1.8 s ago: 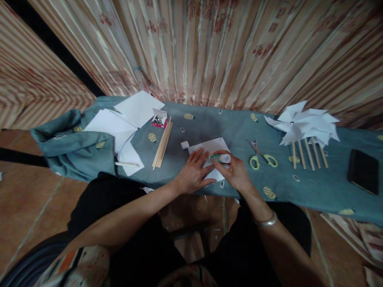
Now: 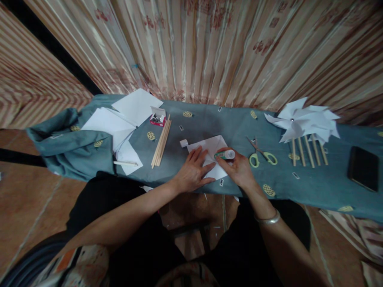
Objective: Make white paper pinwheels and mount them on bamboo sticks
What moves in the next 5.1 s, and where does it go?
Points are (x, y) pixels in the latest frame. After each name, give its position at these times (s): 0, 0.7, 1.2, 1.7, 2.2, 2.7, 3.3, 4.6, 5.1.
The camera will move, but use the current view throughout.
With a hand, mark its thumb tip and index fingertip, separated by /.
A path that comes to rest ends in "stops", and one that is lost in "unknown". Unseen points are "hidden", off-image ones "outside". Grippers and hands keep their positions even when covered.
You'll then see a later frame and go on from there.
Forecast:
green and white glue stick: (225, 155) (221, 154) (220, 152) (244, 146) (241, 147) (225, 147) (217, 153) (211, 159) (182, 136)
white glue stick cap: (184, 143) (184, 143) (184, 143) (184, 143) (188, 145) (192, 147) (201, 150) (200, 158) (172, 141)
left hand: (215, 181)/(215, 165) (215, 182)/(215, 166) (215, 182)/(215, 165) (214, 181)/(214, 165) (199, 157)/(201, 141) (192, 150)/(196, 142) (201, 155)/(204, 147) (205, 162)/(208, 157) (176, 142)/(176, 139)
right hand: (217, 158)/(217, 155) (213, 158)/(213, 155) (212, 156)/(212, 153) (235, 147)/(235, 144) (248, 140)/(236, 143) (232, 149)/(230, 146) (225, 153)/(222, 151) (219, 157)/(214, 154) (219, 162)/(216, 157)

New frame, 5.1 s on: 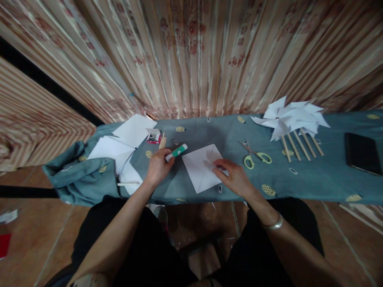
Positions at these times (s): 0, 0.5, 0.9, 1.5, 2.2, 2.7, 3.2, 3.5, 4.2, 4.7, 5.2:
white pinwheel paper with diagonal cuts: (205, 167) (205, 167) (207, 165) (213, 168) stops
left hand: (172, 157)/(173, 154) (191, 179)/(198, 176) (194, 181)/(200, 179) (208, 188)/(210, 187) (207, 183)/(211, 179) (206, 182)/(210, 180) (206, 181)/(211, 180) (206, 181)/(211, 180) (206, 184)/(210, 182) (206, 183)/(209, 181) (208, 186)/(212, 179)
right hand: (214, 170)/(212, 166) (218, 172)/(212, 169) (223, 173)/(217, 169) (222, 190)/(216, 182) (212, 175)/(213, 171) (213, 176)/(212, 172) (213, 175)/(212, 171) (218, 176)/(209, 173) (214, 176)/(205, 176) (227, 163)/(223, 152) (232, 171)/(232, 162)

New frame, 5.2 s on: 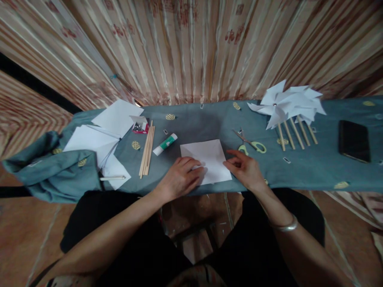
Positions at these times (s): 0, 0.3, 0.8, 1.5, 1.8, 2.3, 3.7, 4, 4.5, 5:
left hand: (199, 178)/(203, 171) (205, 185)/(206, 181) (204, 184)/(206, 181) (203, 185)/(206, 178) (203, 186)/(210, 178) (204, 186)/(210, 180) (205, 186)/(209, 181) (205, 186)/(208, 180) (198, 182)/(205, 176) (186, 161)/(194, 159)
right hand: (225, 162)/(225, 153) (227, 163)/(225, 158) (219, 173)/(216, 171) (210, 166)/(208, 168) (210, 166)/(208, 168) (210, 166)/(209, 168) (213, 173)/(200, 167) (218, 164)/(206, 159) (221, 148)/(218, 142) (228, 162)/(226, 157)

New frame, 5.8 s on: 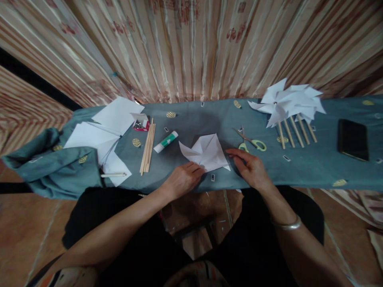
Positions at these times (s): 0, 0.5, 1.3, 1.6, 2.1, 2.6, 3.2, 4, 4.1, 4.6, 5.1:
left hand: (201, 176)/(204, 174) (200, 179)/(203, 180) (202, 182)/(203, 181) (202, 182)/(203, 180) (202, 182)/(204, 181) (202, 182)/(203, 181) (203, 182)/(202, 182) (203, 182)/(202, 182) (202, 182)/(202, 182) (198, 179)/(200, 179) (187, 169)/(189, 168)
right hand: (233, 159)/(225, 153) (223, 168)/(222, 167) (211, 162)/(209, 163) (211, 162)/(209, 164) (210, 162)/(208, 163) (209, 161)/(207, 162) (215, 170)/(203, 162) (215, 170)/(202, 161) (214, 170)/(201, 161) (221, 149)/(216, 139) (227, 151)/(226, 142)

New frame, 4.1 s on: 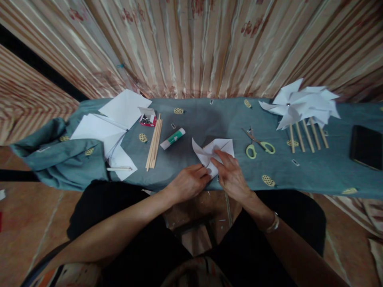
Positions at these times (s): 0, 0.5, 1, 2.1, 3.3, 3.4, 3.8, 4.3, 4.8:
left hand: (208, 181)/(207, 181) (204, 178)/(205, 178) (193, 167)/(194, 167) (205, 177)/(205, 175) (206, 175)/(206, 176) (207, 176)/(207, 176) (207, 176)/(216, 172) (210, 175)/(218, 171) (209, 174)/(218, 170)
right hand: (220, 170)/(207, 160) (229, 149)/(224, 138) (235, 151)/(233, 142) (232, 169)/(231, 163) (226, 169)/(224, 169) (225, 167)/(223, 168) (220, 162)/(217, 164) stops

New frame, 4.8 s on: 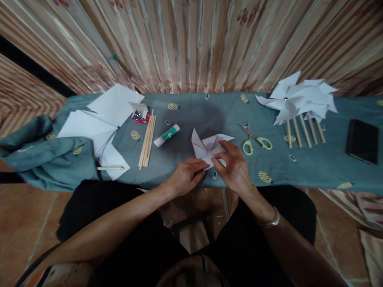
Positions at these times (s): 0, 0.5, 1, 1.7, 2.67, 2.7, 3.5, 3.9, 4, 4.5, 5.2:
right hand: (214, 157)/(212, 160) (213, 158)/(212, 161) (213, 158)/(208, 157) (214, 157)/(207, 153) (210, 159)/(205, 154) (210, 159)/(205, 154) (219, 162)/(207, 153) (213, 160)/(205, 154) stops

